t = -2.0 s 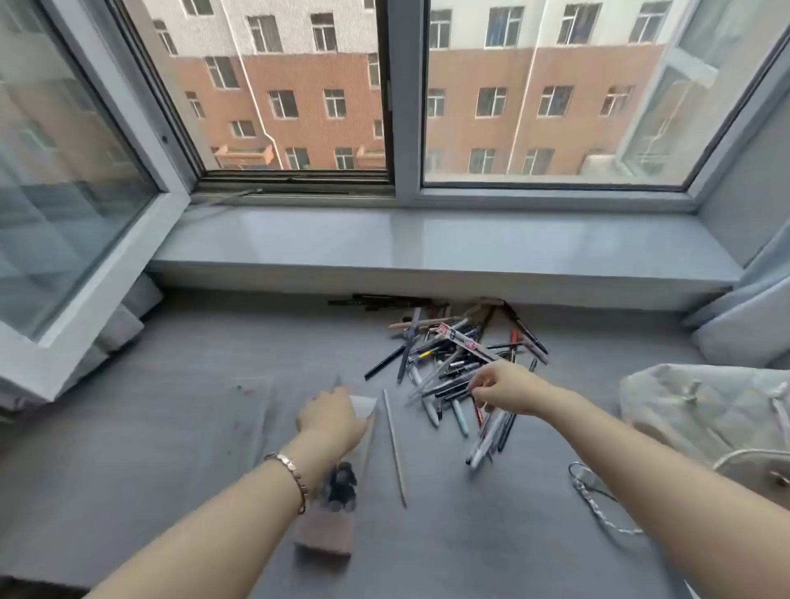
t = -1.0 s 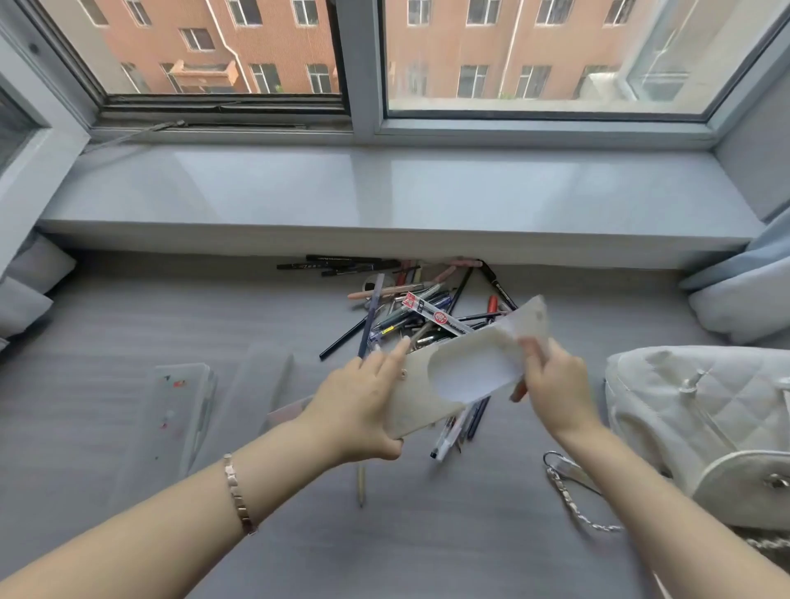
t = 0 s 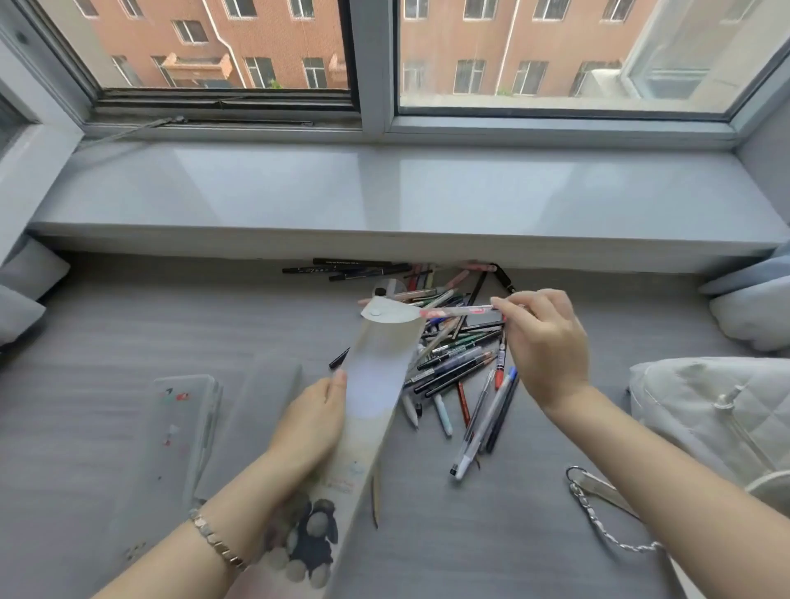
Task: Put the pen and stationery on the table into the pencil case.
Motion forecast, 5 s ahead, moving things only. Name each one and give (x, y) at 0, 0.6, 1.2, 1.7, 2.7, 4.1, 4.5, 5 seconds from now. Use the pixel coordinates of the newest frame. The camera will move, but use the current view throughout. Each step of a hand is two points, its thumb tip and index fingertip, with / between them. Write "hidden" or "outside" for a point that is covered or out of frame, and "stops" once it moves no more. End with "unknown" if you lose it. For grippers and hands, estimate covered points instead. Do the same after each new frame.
cartoon-print pencil case with snap flap: (342, 455) (359, 491) (376, 498) (361, 492) (378, 512) (402, 521) (404, 508) (381, 460)
red-labelled refill packet: (459, 311) (407, 418) (400, 410) (389, 394) (410, 419) (439, 445) (449, 435) (418, 374)
bunch of white and clear pens: (484, 426) (484, 426) (484, 426) (479, 445) (497, 424) (476, 432) (461, 439) (422, 382)
left hand: (340, 362)/(336, 405) (356, 389)/(359, 434) (373, 402)/(373, 441) (348, 399)/(350, 440) (368, 416)/(368, 459) (410, 424)/(405, 449) (408, 413)/(405, 431) (367, 373)/(371, 411)
right hand: (518, 316)/(498, 304) (456, 407)/(434, 410) (428, 399)/(415, 390) (470, 401)/(503, 389) (484, 416)/(469, 412) (430, 443)/(439, 450) (445, 412)/(455, 362) (504, 386)/(503, 372)

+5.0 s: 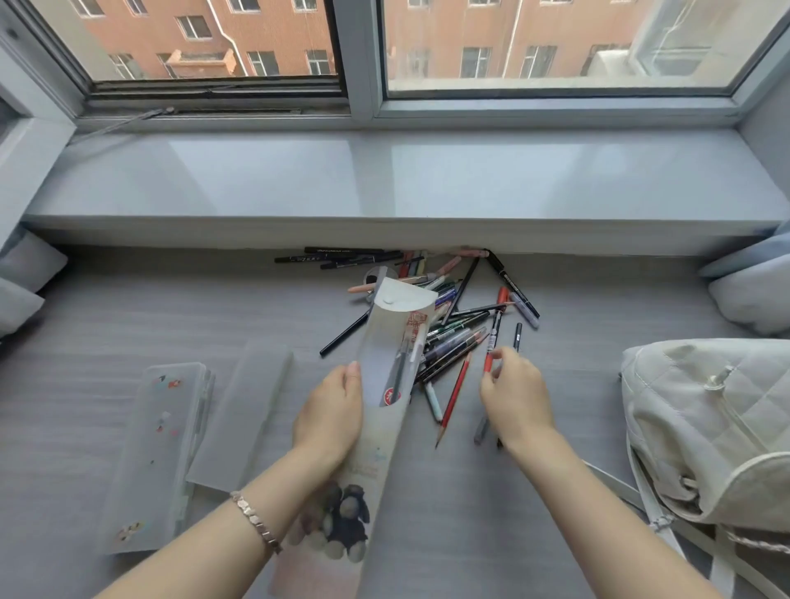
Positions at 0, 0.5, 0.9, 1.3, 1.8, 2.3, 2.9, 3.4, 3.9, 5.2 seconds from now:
cartoon-print pencil case with snap flap: (365, 442) (372, 421) (372, 425) (398, 448) (397, 460) (316, 397) (349, 437) (389, 508) (385, 505) (332, 453)
red-labelled refill packet: (405, 358) (413, 344) (409, 352) (392, 342) (370, 331) (350, 320) (402, 362) hidden hidden hidden
bunch of white and clear pens: (404, 364) (408, 349) (403, 357) hidden hidden hidden hidden hidden hidden hidden
red-capped marker and blue-capped pen: (495, 336) (500, 314) (491, 331) (485, 317) (424, 392) (304, 298) (342, 356) hidden hidden (320, 380)
bunch of blue, grey and green pens: (418, 309) (418, 309) (418, 309) (418, 309) (418, 309) (407, 295) (438, 348) (456, 429) (419, 431) (360, 368)
left hand: (352, 357)/(356, 394) (358, 340)/(362, 378) (357, 346)/(359, 383) (398, 360)/(395, 396) (393, 367)/(393, 405) (294, 318)/(301, 354) (340, 349)/(338, 389) (402, 402)/(403, 429) (380, 396)/(383, 441) (300, 363)/(320, 391)
right hand: (492, 370)/(492, 357) (510, 329)/(518, 327) (485, 336)/(491, 344) (491, 292)/(493, 272) (414, 382)/(414, 362) (407, 318)/(392, 301) (436, 353)/(433, 339) (437, 429)/(421, 426) (417, 439)/(412, 434) (478, 339)/(474, 352)

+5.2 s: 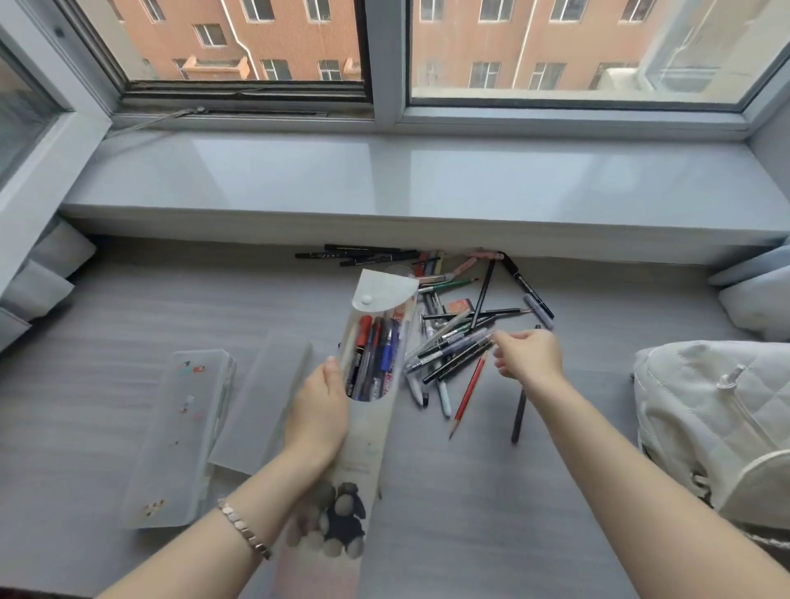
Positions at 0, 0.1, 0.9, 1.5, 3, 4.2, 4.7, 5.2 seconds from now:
cartoon-print pencil case with snap flap: (353, 438) (347, 433) (352, 457) (392, 480) (388, 407) (426, 445) (429, 456) (327, 415)
red-capped marker and blue-capped pen: (362, 354) (352, 349) (366, 376) (412, 393) (399, 324) (451, 370) (384, 350) (330, 333)
bunch of blue, grey and green pens: (385, 356) (377, 349) (391, 379) hidden hidden hidden hidden hidden
bunch of black and grey pens: (452, 353) (452, 353) (492, 348) (446, 391) (419, 333) hidden hidden hidden
black marker and beige pen: hidden hidden (526, 287) (526, 287) (523, 280) (477, 373) (459, 384) (342, 336)
left hand: (324, 351)/(342, 379) (319, 344)/(336, 376) (332, 368)/(340, 408) (381, 383)/(389, 413) (370, 316)/(383, 352) (427, 357)/(421, 400) (419, 358)/(418, 400) (294, 331)/(313, 356)
right hand: (494, 336)/(490, 348) (480, 335)/(479, 350) (493, 317)/(497, 335) (427, 383)/(451, 325) (528, 292)/(529, 283) (488, 316)/(506, 291) (452, 335)/(463, 322) (428, 306)/(419, 294)

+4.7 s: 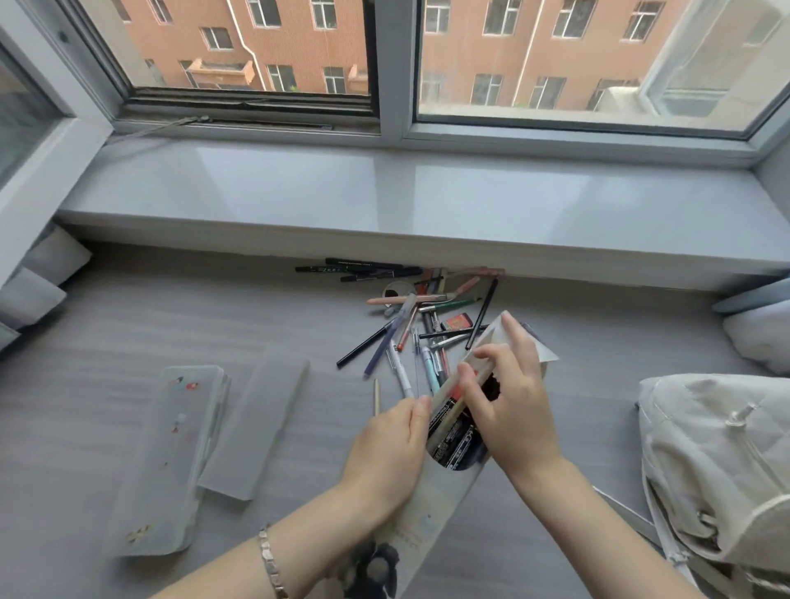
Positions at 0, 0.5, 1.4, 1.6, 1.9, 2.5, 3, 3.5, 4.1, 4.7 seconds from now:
cartoon-print pencil case with snap flap: (430, 492) (323, 440) (289, 423) (294, 433) (336, 458) (385, 498) (376, 512) (337, 468) (343, 490) (387, 512)
red-capped marker and blue-capped pen: (385, 374) (329, 354) (289, 342) (296, 351) (350, 369) hidden hidden hidden hidden hidden
black marker and beige pen: (462, 414) (342, 358) (302, 346) (307, 354) (360, 379) hidden hidden hidden hidden hidden
white pen and translucent purple pen: (393, 350) (393, 350) (363, 348) (382, 333) (431, 310) (420, 413) (388, 438) (343, 387) (358, 410) (415, 428)
light blue pen: (430, 368) (430, 368) (430, 368) (430, 368) (430, 368) hidden hidden (429, 377) (457, 362) (431, 439)
left hand: (421, 386)/(420, 431) (292, 352)/(311, 377) (258, 345)/(273, 379) (264, 351)/(283, 387) (321, 367)/(325, 408) (374, 394)/(374, 441) (359, 409)/(371, 449) (309, 381)/(328, 417) (324, 396)/(346, 423) (377, 404)/(382, 445)
right hand: (456, 364)/(468, 348) (431, 329)/(421, 315) (373, 341)/(377, 339) (384, 338)/(392, 329) (430, 294)/(434, 271) (428, 354)/(426, 348) (388, 418)/(375, 382) (423, 383)/(438, 376) (446, 363)/(446, 354) (421, 426)/(439, 382)

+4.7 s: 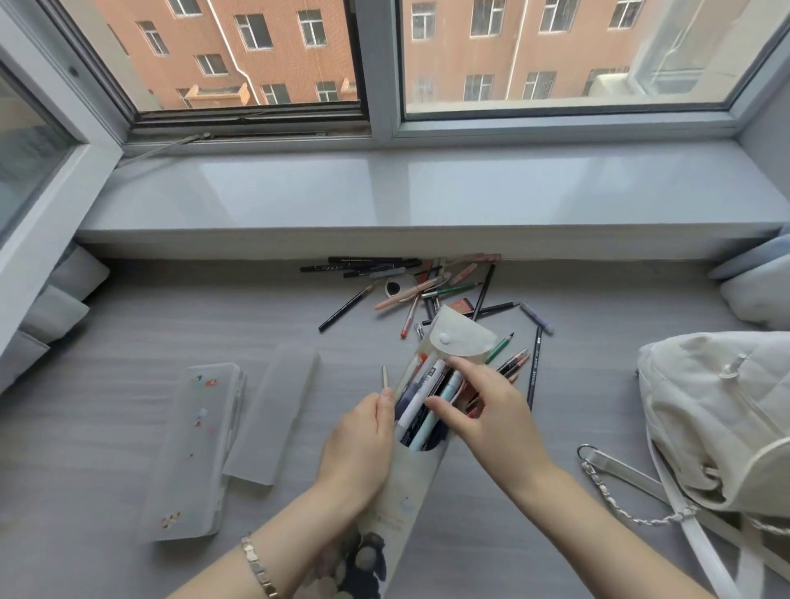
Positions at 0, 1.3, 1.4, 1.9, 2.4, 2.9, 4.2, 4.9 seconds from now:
cartoon-print pencil case with snap flap: (400, 479) (405, 498) (406, 499) (404, 507) (404, 507) (405, 500) (462, 414) (441, 409)
red-labelled refill packet: hidden (472, 403) (475, 403) (479, 424) (472, 424) hidden (571, 389) hidden
white pen and translucent purple pen: (418, 395) (427, 415) (428, 415) (429, 425) (427, 424) (427, 417) (510, 372) (490, 374)
light blue pen: (437, 410) (440, 434) (440, 435) (440, 446) (439, 444) (439, 437) (511, 395) (492, 391)
left hand: (384, 380)/(392, 419) (392, 402)/(400, 426) (391, 403)/(399, 425) (394, 413)/(398, 438) (389, 412)/(394, 446) (394, 406)/(401, 439) (404, 490)/(366, 396) (370, 461)/(363, 388)
right hand: (426, 397)/(440, 357) (498, 368)/(482, 361) (500, 370)/(479, 363) (491, 388)/(471, 374) (491, 389)/(466, 383) (476, 377)/(446, 354) (508, 354)/(512, 360) (528, 371)/(567, 319)

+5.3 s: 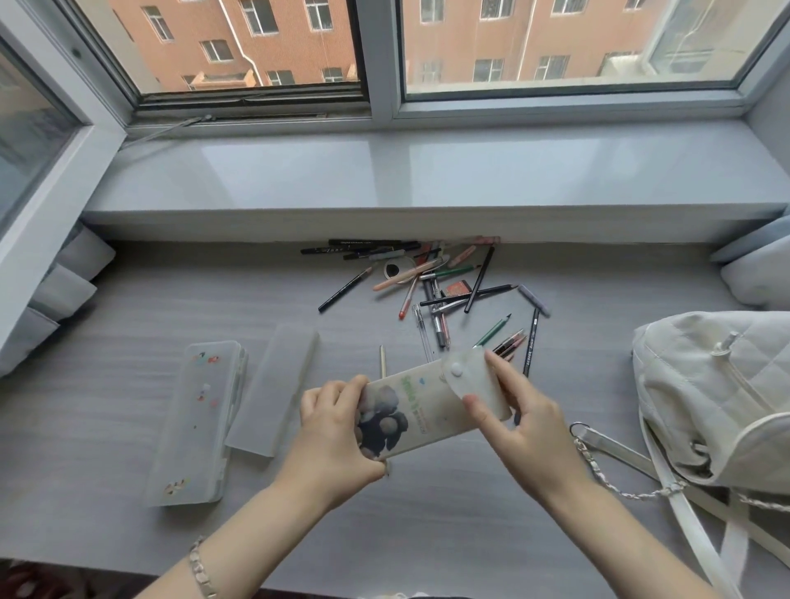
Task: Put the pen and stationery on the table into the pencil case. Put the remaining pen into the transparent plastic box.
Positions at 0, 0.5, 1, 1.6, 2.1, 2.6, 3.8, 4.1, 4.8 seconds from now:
cartoon-print pencil case with snap flap: (420, 405) (419, 444) (429, 446) (431, 450) (411, 435) (319, 389) (316, 401) stops
plain translucent plastic box: (273, 389) (273, 389) (273, 389) (273, 389) (273, 389) (273, 389) (421, 399) (448, 423) (413, 374)
dark navy pencil: (530, 346) (530, 346) (530, 346) (530, 346) (530, 346) (530, 346) (530, 346) (530, 346) (526, 371)
left hand: (379, 445)/(373, 381) (362, 448)/(388, 383) (372, 474)/(404, 405) (366, 448)/(404, 406) (382, 490)/(367, 411) (349, 421)/(289, 409) (432, 395)/(408, 341) (452, 419)/(441, 373) (402, 357)/(389, 330)
right hand: (462, 393)/(481, 341) (466, 449)/(466, 441) (477, 444)/(480, 449) (474, 452)/(463, 422) (444, 413)/(436, 384) (447, 378)/(436, 362) (440, 343)/(421, 336) (467, 352)/(444, 347) (521, 373)/(531, 349)

